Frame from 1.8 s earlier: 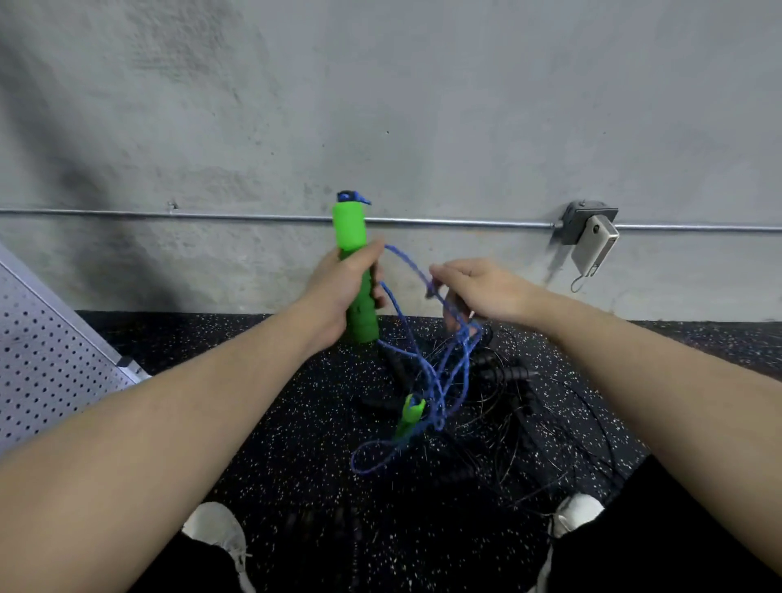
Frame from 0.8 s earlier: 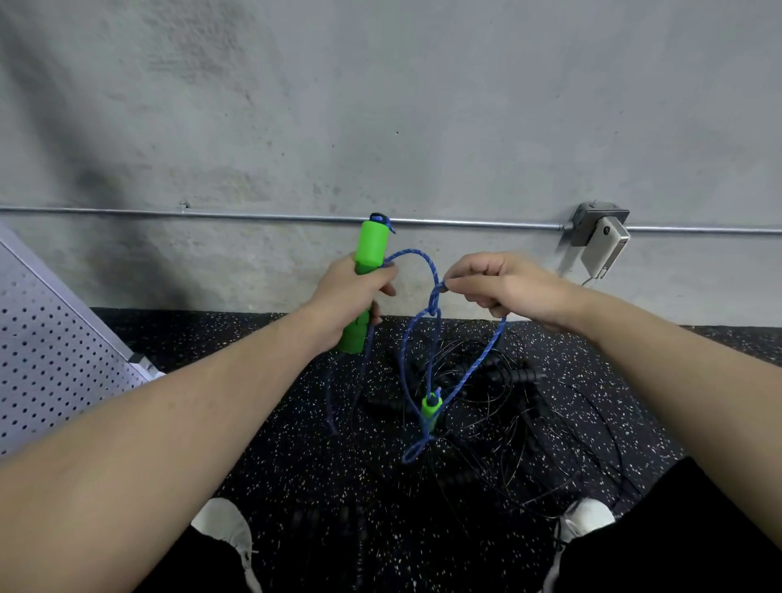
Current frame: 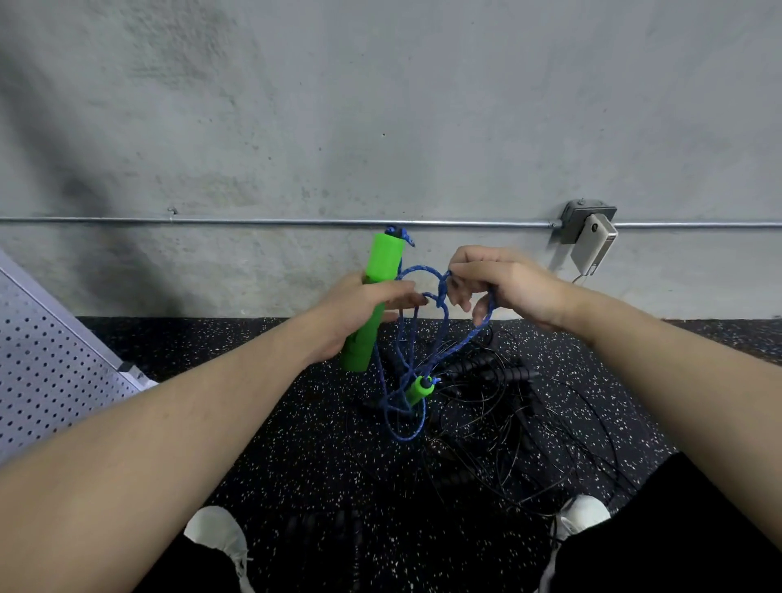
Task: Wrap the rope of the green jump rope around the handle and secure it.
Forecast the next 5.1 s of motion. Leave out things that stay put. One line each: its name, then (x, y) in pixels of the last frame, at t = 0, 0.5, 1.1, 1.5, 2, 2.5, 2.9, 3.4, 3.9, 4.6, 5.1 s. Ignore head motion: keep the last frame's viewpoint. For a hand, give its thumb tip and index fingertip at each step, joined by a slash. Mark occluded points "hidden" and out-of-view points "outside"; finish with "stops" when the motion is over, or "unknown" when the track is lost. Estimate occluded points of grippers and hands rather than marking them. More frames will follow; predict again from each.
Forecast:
blue jump rope with green handles: (365, 328) (378, 322) (370, 308) (369, 308) (366, 309) (371, 306) (353, 322) (421, 331) (401, 314) (373, 298) (376, 296)
left hand: (418, 288)/(417, 292) (425, 292)/(420, 292) (410, 273)/(408, 273) (406, 264)/(398, 252) (397, 268)/(386, 256) (391, 233)/(384, 232) (396, 277)/(390, 272) (445, 311)/(425, 310) (410, 264)/(412, 273) (390, 232)/(390, 236) (394, 236)/(403, 240)
right hand: (449, 273)/(453, 287) (443, 276)/(443, 286) (420, 266)/(427, 280) (431, 269)/(428, 276) (449, 276)/(439, 273) (446, 305)/(431, 303) (446, 295)/(425, 296) (439, 294)/(448, 307) (454, 301)/(436, 300) (450, 269)/(448, 253) (419, 308)/(437, 282)

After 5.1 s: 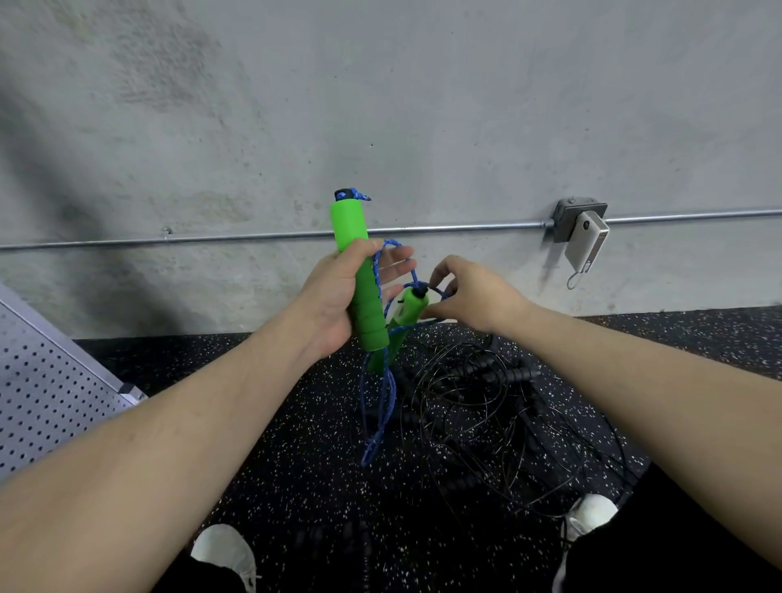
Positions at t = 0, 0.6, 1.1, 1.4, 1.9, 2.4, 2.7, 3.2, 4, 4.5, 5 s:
blue jump rope with green handles: (370, 306) (361, 302) (358, 303) (355, 306) (361, 308) (371, 310) (408, 309) (406, 297) (398, 313) (392, 308) (367, 276)
left hand: (384, 246)/(393, 250) (369, 237)/(385, 244) (366, 235)/(379, 246) (355, 233)/(371, 238) (368, 245)/(385, 248) (384, 260)/(378, 268) (401, 267)/(403, 268) (430, 315)/(416, 285) (414, 332)/(412, 321) (393, 340)/(403, 304) (383, 281)/(378, 267)
right hand: (414, 315)/(430, 289) (442, 271)/(457, 279) (452, 331)/(435, 319) (410, 332)/(391, 305) (404, 300)/(403, 294) (433, 250)/(432, 270) (427, 238)/(416, 250) (433, 217)/(446, 260) (430, 241)/(459, 267) (440, 225)/(458, 255) (400, 268)/(383, 262)

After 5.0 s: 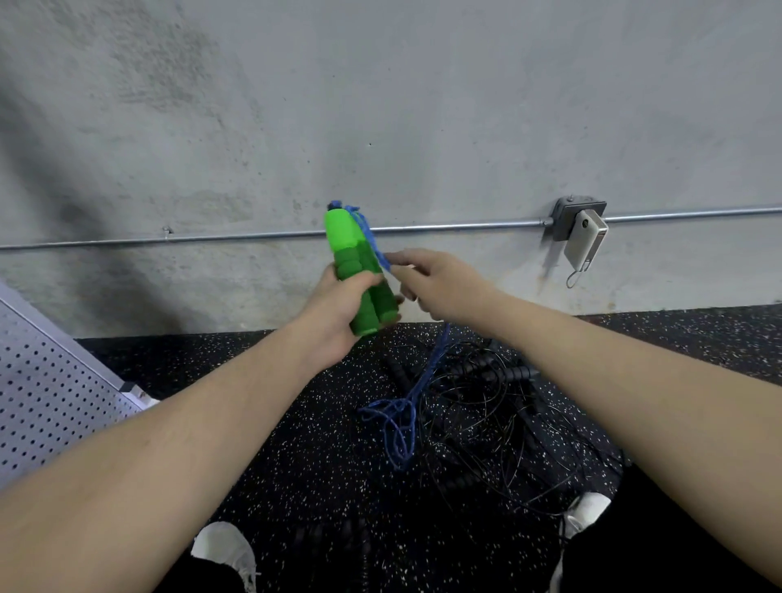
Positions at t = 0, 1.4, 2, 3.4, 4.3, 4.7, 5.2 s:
blue jump rope with green handles: (364, 275) (343, 248) (417, 386) (379, 255) (427, 390) (386, 340) (364, 275)
left hand: (380, 280)/(375, 266) (351, 270)/(366, 263) (370, 409)/(393, 358) (372, 291)/(377, 266) (398, 394)/(398, 336) (369, 342)/(361, 323) (355, 294)/(365, 254)
right hand: (396, 267)/(380, 261) (415, 292)/(432, 315) (412, 323)/(445, 321) (411, 317)/(438, 341) (394, 322)/(400, 328) (400, 334)/(400, 327) (418, 351)/(421, 351)

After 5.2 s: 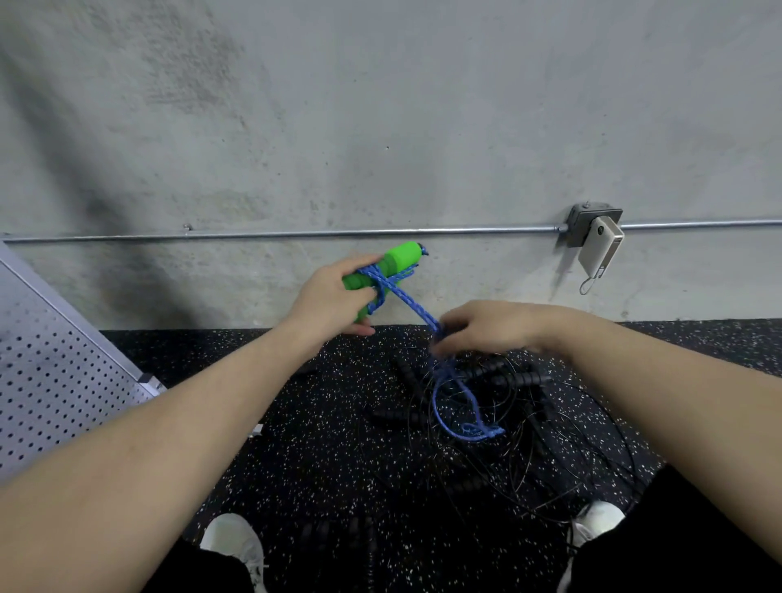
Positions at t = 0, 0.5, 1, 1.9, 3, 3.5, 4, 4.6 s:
blue jump rope with green handles: (381, 275) (387, 246) (385, 224) (421, 341) (411, 245) (379, 278) (384, 276) (389, 274)
left hand: (371, 293)/(383, 254) (384, 268)/(377, 227) (349, 258)/(363, 212) (392, 325)/(405, 318) (361, 273)/(384, 255) (413, 280)/(401, 277) (396, 266)/(400, 271) (395, 269)/(405, 290)
right hand: (432, 351)/(435, 351) (401, 300)/(409, 329) (416, 306)/(427, 340) (428, 289)/(441, 316) (424, 272)/(415, 248) (397, 283)/(388, 260) (421, 286)/(426, 309) (441, 308)/(453, 333)

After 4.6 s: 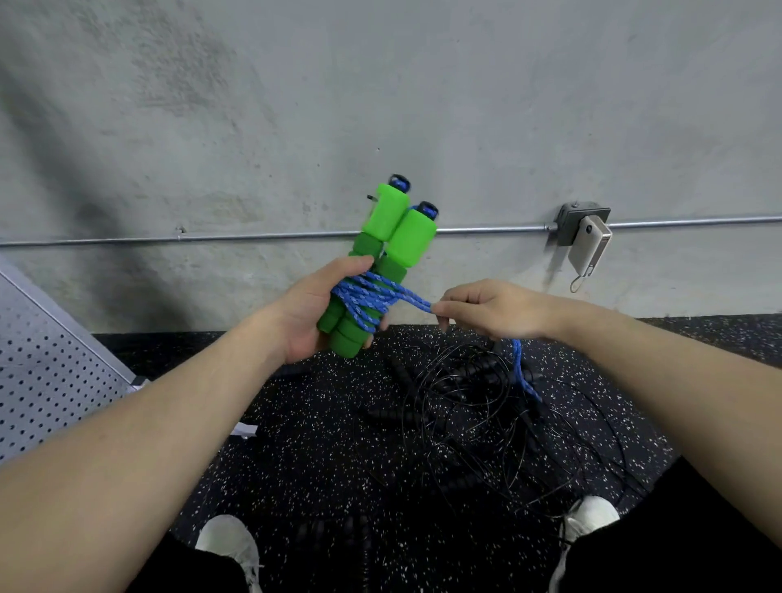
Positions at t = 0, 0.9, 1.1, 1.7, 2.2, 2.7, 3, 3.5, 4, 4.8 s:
blue jump rope with green handles: (378, 274) (389, 345) (376, 332) (381, 294) (375, 285) (419, 367) (404, 348) (378, 321) (391, 316) (383, 329)
left hand: (383, 268)/(393, 289) (412, 349)/(409, 328) (398, 316)/(385, 313) (378, 253)/(405, 290) (369, 246)/(399, 285) (434, 397)/(443, 290) (418, 362)/(415, 292) (398, 306)/(400, 301) (415, 321)/(419, 287) (414, 298)/(391, 278)
right hand: (430, 307)/(442, 331) (407, 315)/(402, 325) (405, 298)/(408, 300) (423, 305)/(421, 321) (452, 307)/(464, 331) (438, 300)/(441, 321) (414, 307)/(415, 317) (419, 293)/(414, 295) (431, 280)/(439, 272) (445, 245)/(453, 246)

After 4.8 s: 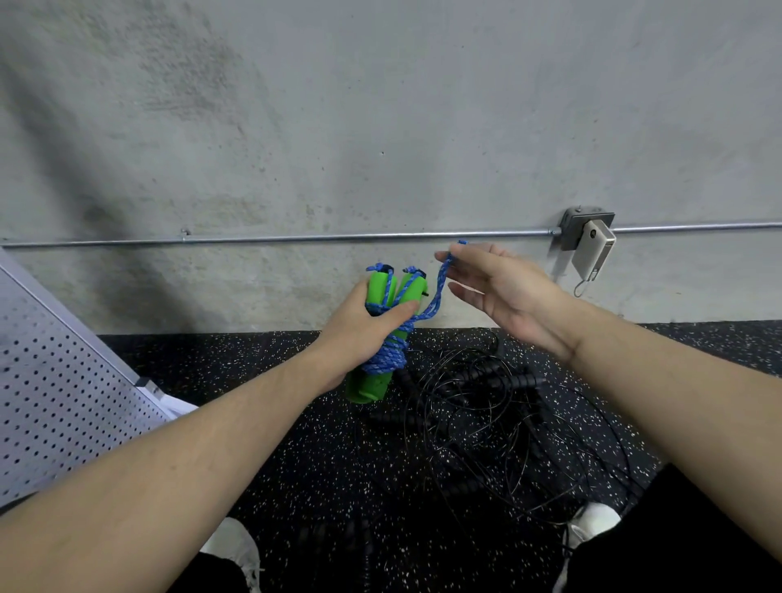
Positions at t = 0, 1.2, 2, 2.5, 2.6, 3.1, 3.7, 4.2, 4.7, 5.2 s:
blue jump rope with green handles: (386, 333) (387, 325) (393, 322) (389, 326) (387, 327) (395, 346) (396, 326) (388, 326) (390, 328) (388, 335)
left hand: (418, 302)/(395, 282) (375, 274)/(383, 264) (402, 275)/(401, 270) (411, 302)/(411, 291) (415, 303)/(413, 291) (429, 322)/(435, 292) (416, 286)/(414, 289) (418, 301)/(417, 294) (424, 305)/(423, 299) (417, 293)/(425, 300)
right hand: (449, 249)/(457, 250) (418, 292)/(420, 275) (422, 283)/(414, 281) (433, 297)/(421, 275) (433, 300)/(421, 283) (440, 318)/(431, 302) (429, 296)/(430, 280) (423, 299)/(446, 272) (423, 296)/(432, 277) (432, 303)/(426, 294)

